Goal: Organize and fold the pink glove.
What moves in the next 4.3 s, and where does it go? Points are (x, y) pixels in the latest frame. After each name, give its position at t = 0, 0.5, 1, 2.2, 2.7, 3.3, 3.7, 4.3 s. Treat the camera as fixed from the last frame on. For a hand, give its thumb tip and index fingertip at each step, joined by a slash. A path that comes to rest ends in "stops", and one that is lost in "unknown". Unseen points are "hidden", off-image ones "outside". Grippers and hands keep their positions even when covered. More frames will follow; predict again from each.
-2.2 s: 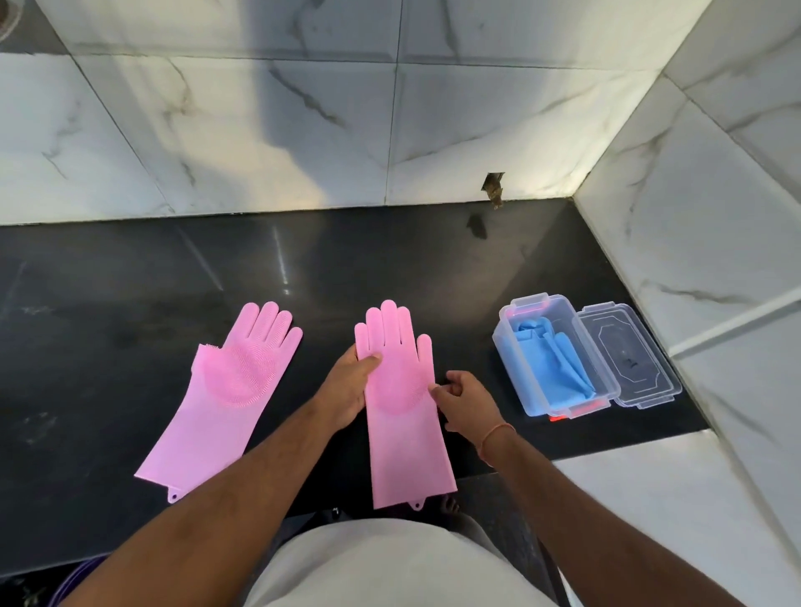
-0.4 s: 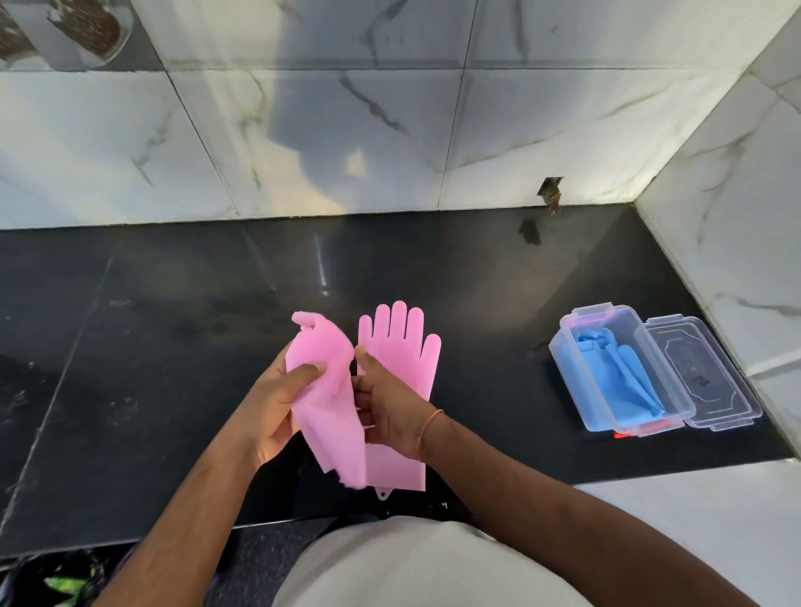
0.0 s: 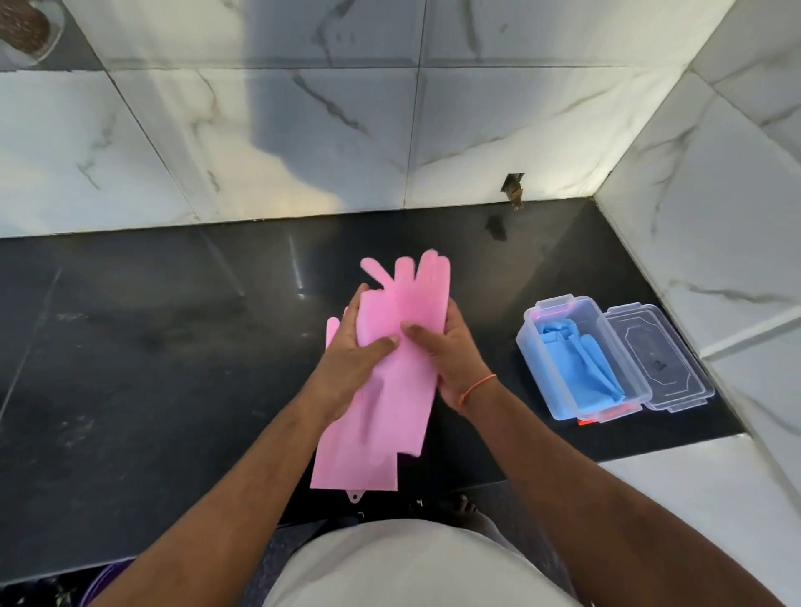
pink rubber glove: (403, 353) (458, 357) (461, 366) (456, 369) (468, 374) (458, 376) (416, 344) (380, 379)
left hand: (397, 335)/(370, 288) (388, 370)/(392, 337) (385, 376)/(377, 337) (398, 374)/(384, 334) (465, 349)/(457, 328) (469, 324)/(459, 311) (391, 285)/(392, 299) (334, 329)/(332, 341)
right hand: (403, 326)/(417, 296) (467, 359)/(487, 328) (477, 393)/(500, 375) (475, 401)/(493, 369) (494, 420)/(507, 411) (485, 429)/(495, 433) (424, 426)/(414, 417) (381, 461)/(366, 453)

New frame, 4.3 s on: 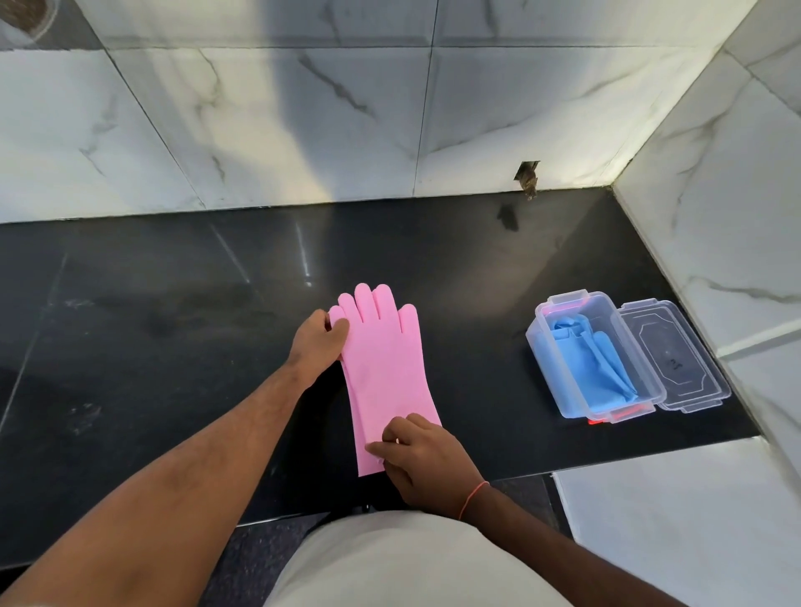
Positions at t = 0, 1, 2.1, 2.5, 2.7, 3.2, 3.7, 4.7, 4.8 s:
pink rubber glove: (387, 373) (382, 378) (383, 389) (383, 390) (386, 394) (389, 392) (382, 381) (392, 399) (396, 407)
left hand: (341, 321)/(339, 332) (336, 320)/(331, 319) (351, 458)/(359, 430) (350, 456)/(357, 427) (354, 436)/(362, 401) (362, 442)/(381, 425) (363, 423)/(372, 402) (385, 478)/(389, 447) (374, 477)/(385, 456)
right hand: (387, 456)/(372, 448) (367, 469)/(352, 450) (425, 450)/(436, 436) (439, 443)/(422, 417) (424, 425)/(409, 398) (435, 425)/(414, 406) (416, 421)/(402, 395) (430, 453)/(409, 424) (435, 457)/(414, 434)

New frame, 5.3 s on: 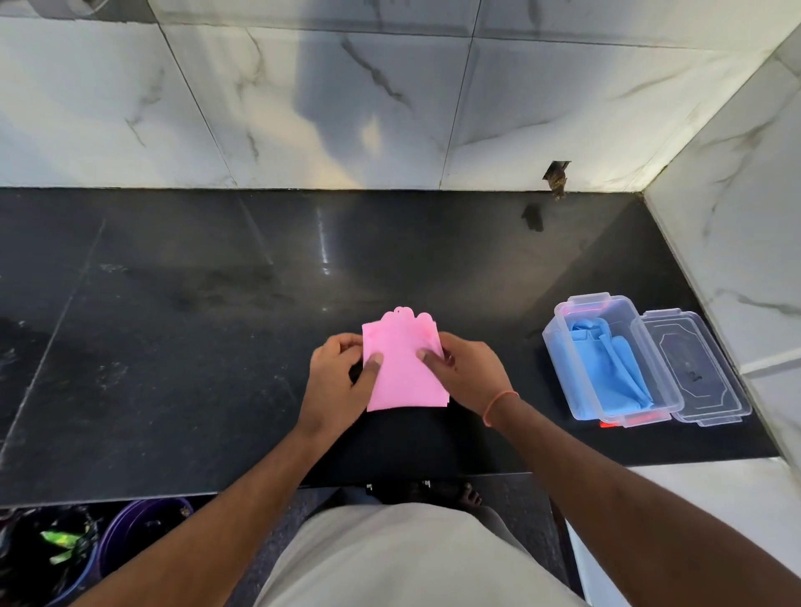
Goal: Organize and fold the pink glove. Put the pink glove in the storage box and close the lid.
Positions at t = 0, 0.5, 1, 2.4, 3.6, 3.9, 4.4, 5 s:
pink rubber glove: (403, 363) (408, 357) (413, 357) (577, 352) (533, 347) (483, 334) (464, 333) (467, 339)
clear plastic storage box: (612, 360) (612, 360) (612, 360) (612, 360) (581, 342) (514, 330) (492, 331) (491, 324)
left hand: (375, 355)/(373, 358) (390, 370)/(368, 347) (408, 361)/(399, 339) (620, 340)/(584, 302) (562, 337)/(561, 319) (502, 342)/(495, 311) (474, 343)/(472, 304) (612, 319)/(633, 300)
right hand: (425, 350)/(445, 366) (422, 353)/(456, 330) (440, 356)/(444, 350) (650, 349)/(676, 320) (586, 357)/(573, 330) (549, 332)/(526, 311) (528, 332)/(505, 314) (645, 368)/(648, 347)

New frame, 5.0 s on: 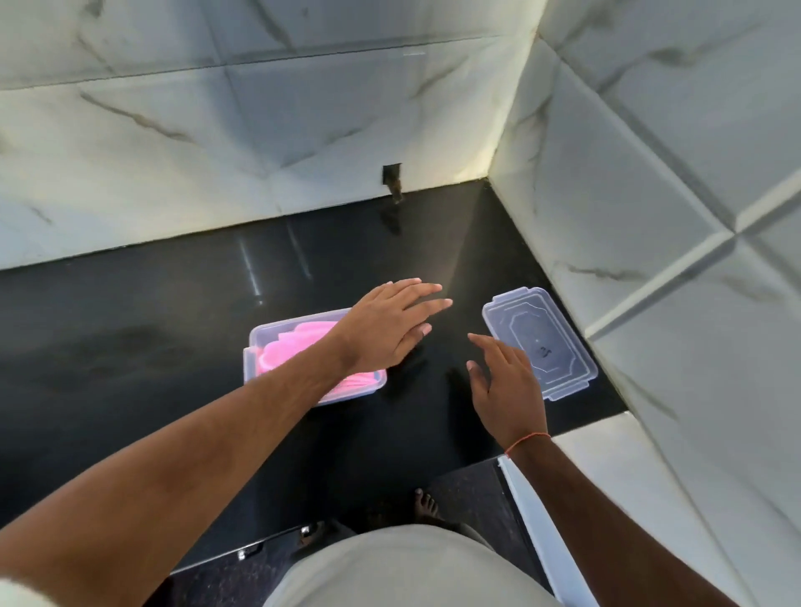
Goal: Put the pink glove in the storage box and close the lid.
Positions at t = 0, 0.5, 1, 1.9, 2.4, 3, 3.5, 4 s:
clear plastic lid: (539, 343) (539, 343) (508, 313) (320, 341) (314, 357) (312, 355) stops
left hand: (424, 323)/(444, 298) (492, 312)/(496, 283) (450, 294)/(464, 286) (260, 322)/(256, 299) (261, 348)/(240, 325) (264, 352)/(266, 371) (254, 346)/(230, 326) (290, 365)/(276, 320)
right hand: (473, 361)/(475, 339) (558, 394)/(579, 372) (534, 361)/(547, 354) (378, 338)/(391, 328) (367, 347)/(376, 340) (348, 350)/(364, 357) (358, 341)/(377, 313) (334, 349)/(342, 302)

